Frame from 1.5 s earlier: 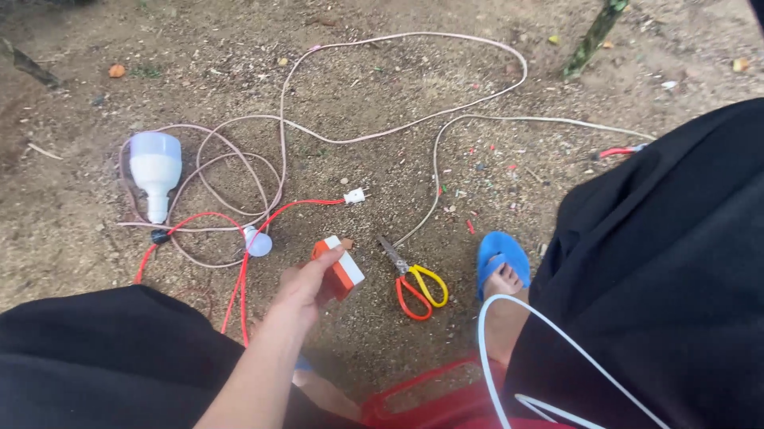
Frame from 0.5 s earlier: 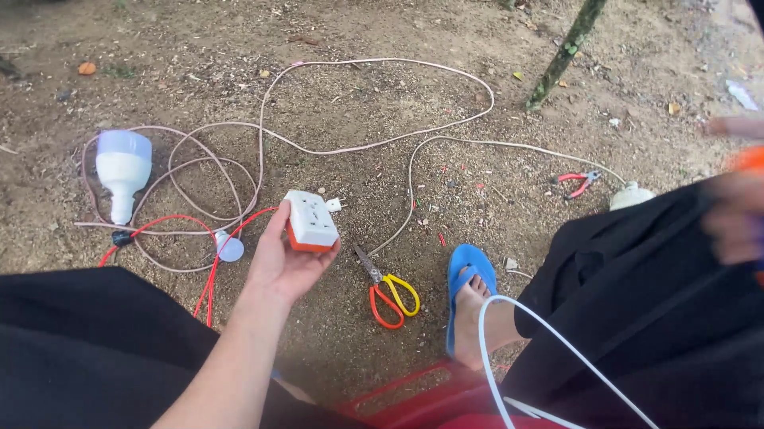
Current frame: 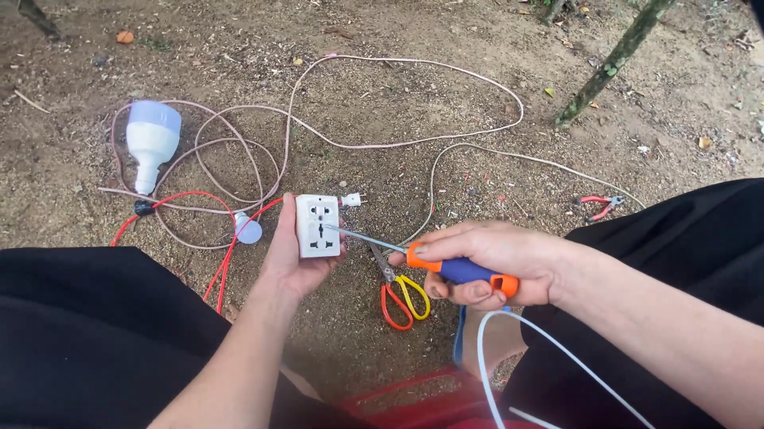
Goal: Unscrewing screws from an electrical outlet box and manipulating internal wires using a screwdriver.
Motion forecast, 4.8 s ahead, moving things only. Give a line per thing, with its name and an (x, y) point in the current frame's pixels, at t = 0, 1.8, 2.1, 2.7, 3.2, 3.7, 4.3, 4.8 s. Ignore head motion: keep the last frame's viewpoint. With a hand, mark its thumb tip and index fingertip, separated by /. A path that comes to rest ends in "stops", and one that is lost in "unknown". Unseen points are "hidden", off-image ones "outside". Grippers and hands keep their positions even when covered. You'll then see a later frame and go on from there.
white and orange outlet box: (318, 226) (317, 239) (314, 242) (320, 235) (327, 213) (312, 222) (306, 218) (311, 227)
orange and blue screwdriver: (437, 265) hidden hidden hidden (418, 206) (382, 266) (398, 245) (401, 239)
left hand: (290, 196)/(328, 209) (293, 205)/(322, 222) (295, 207)/(321, 226) (298, 200)/(325, 220) (301, 181)/(334, 199) (288, 196)/(322, 209) (278, 187)/(312, 204) (294, 189)/(315, 212)

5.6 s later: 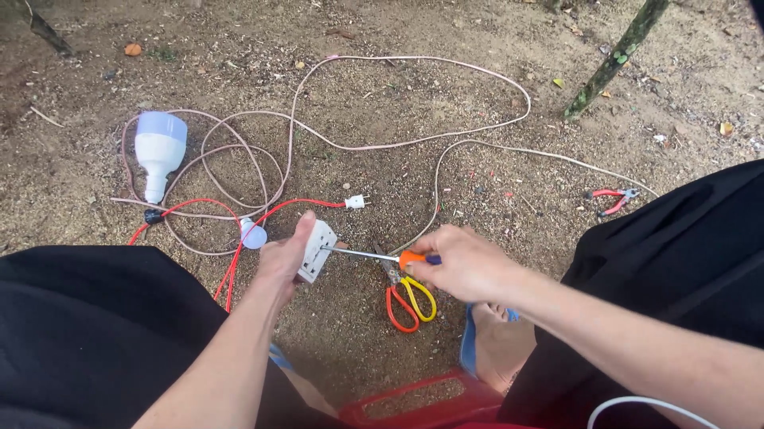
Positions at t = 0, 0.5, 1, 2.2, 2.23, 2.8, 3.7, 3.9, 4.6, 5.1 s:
white and orange outlet box: (315, 249) (309, 240) (310, 242) (305, 234) (307, 237) (309, 228) (314, 241) (317, 260) (314, 260) (305, 235)
orange and blue screwdriver: (406, 259) (406, 264) (405, 256) (403, 268) (404, 268) (406, 260) (400, 269) (410, 280) (404, 276) (400, 266)
left hand: (313, 212)/(311, 246) (303, 205)/(306, 236) (302, 207)/(305, 240) (309, 192)/(306, 225) (312, 199)/(306, 231) (304, 186)/(316, 214) (310, 199)/(326, 230) (327, 225)/(319, 252) (312, 218)/(313, 257) (290, 193)/(309, 221)
right hand: (406, 267)/(409, 269) (411, 260)/(402, 281) (411, 246)/(413, 251) (401, 270)/(399, 293) (405, 272)/(403, 284) (403, 252)/(404, 284) (399, 277)/(396, 307) (422, 289)/(427, 289) (406, 280)/(415, 280) (394, 260)/(392, 289)

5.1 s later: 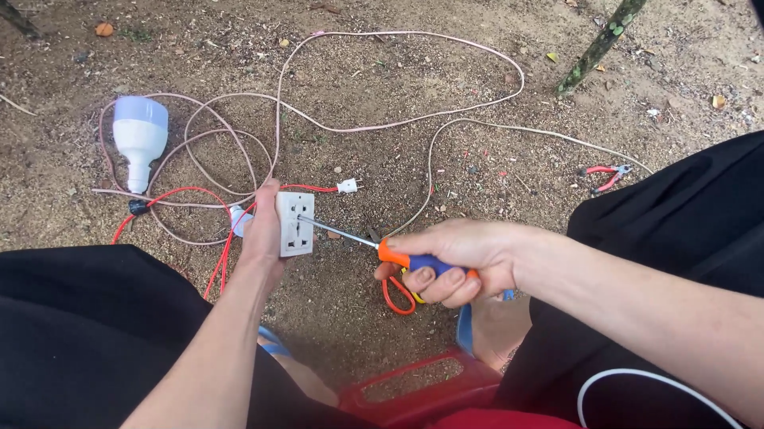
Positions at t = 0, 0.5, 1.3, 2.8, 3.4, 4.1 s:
white and orange outlet box: (295, 223) (281, 226) (268, 220) (284, 230) (289, 236) (293, 239)
orange and blue screwdriver: (394, 253) (386, 237) (388, 231) (385, 220) (384, 226) (390, 247)
left hand: (276, 180)/(299, 208) (260, 185)/(290, 207) (245, 197)/(292, 191) (259, 199)/(288, 210) (277, 191)/(284, 224) (297, 194)/(298, 229)
right hand: (388, 247)/(387, 276) (390, 247)/(390, 248) (390, 227)/(379, 256) (405, 232)/(395, 215) (398, 236)/(390, 223) (401, 257)/(400, 246)

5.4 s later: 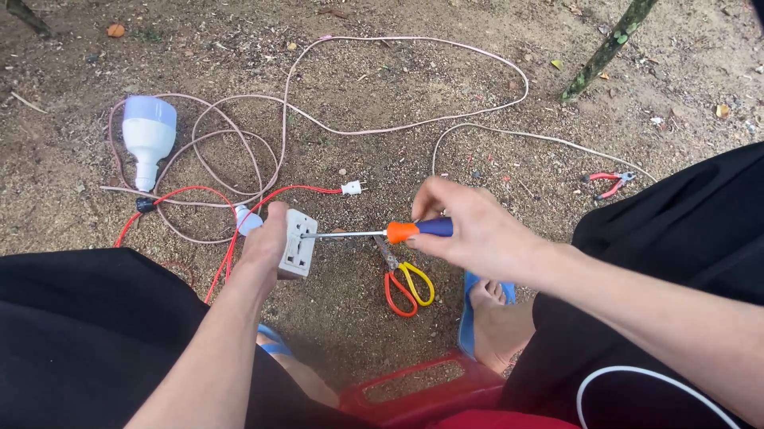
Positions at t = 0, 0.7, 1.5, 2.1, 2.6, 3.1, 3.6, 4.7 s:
white and orange outlet box: (297, 243) (300, 242) (304, 246) (299, 254) (302, 265) (298, 260) (303, 256) (310, 257)
orange and blue screwdriver: (398, 232) (397, 238) (397, 282) (390, 250) (405, 259) (389, 258) (401, 266) (410, 273)
left hand: (299, 203)/(298, 237) (292, 202)/(295, 239) (301, 209)/(297, 245) (294, 214)/(308, 244) (300, 229)/(308, 260) (288, 231)/(301, 249) (299, 223)/(312, 245) (308, 225)/(318, 251)
right hand: (413, 247)/(414, 221) (411, 253)/(404, 223) (384, 279)/(386, 306) (398, 262)/(385, 233) (416, 253)/(424, 264) (396, 271)/(382, 247) (409, 257)/(421, 275) (412, 265)/(415, 289)

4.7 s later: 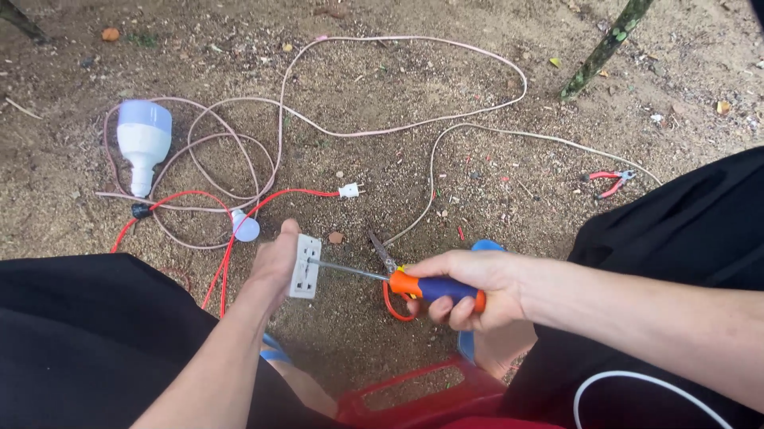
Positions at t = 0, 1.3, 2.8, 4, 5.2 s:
white and orange outlet box: (304, 266) (309, 270) (300, 273) (300, 277) (308, 285)
orange and blue screwdriver: (405, 282) (403, 249) (387, 266) (390, 272) (408, 281)
left hand: (302, 233)/(312, 259) (303, 238)/(321, 251) (288, 237)/(305, 257) (287, 238)/(304, 262) (298, 247)/(319, 273)
right hand: (406, 274)/(409, 299) (428, 268)/(400, 231) (399, 277)/(394, 259) (397, 280)/(392, 266) (417, 291)/(423, 289)

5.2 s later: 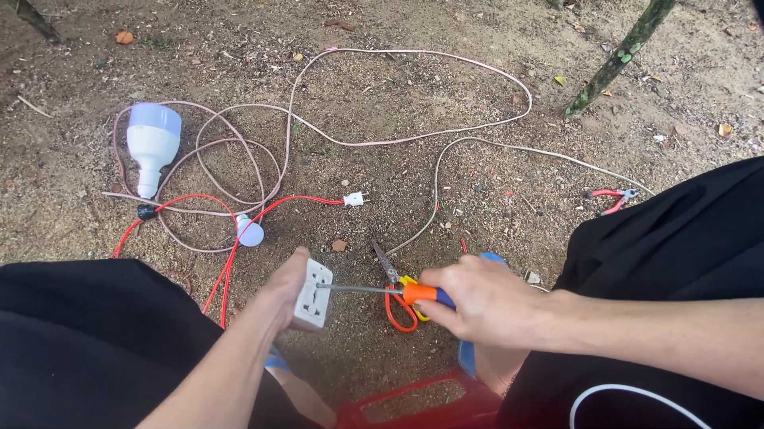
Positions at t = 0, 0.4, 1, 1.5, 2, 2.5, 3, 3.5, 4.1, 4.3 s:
white and orange outlet box: (313, 293) (312, 264) (308, 278) (302, 249) (303, 268) (275, 220) (286, 204) (276, 200) (267, 201) (268, 200)
orange and blue screwdriver: (414, 293) (416, 282) (408, 281) (407, 265) (396, 272) (417, 219) (426, 215) (421, 225) (455, 152) (451, 171)
left hand: (304, 255)/(324, 281) (302, 229)/(313, 254) (297, 243)/(313, 264) (296, 213)/(309, 233) (305, 231)/(302, 259) (246, 198)/(272, 196) (263, 169)/(302, 173) (255, 162)/(297, 165) (239, 167)/(284, 168) (237, 170)/(273, 167)
right hand: (424, 303)/(429, 302) (413, 274)/(400, 308) (416, 289)/(425, 299) (409, 258)/(405, 280) (403, 274)/(402, 285) (428, 206)/(405, 242) (423, 219)/(409, 240) (419, 235)/(402, 244) (458, 167)/(429, 170) (457, 186)/(439, 191)

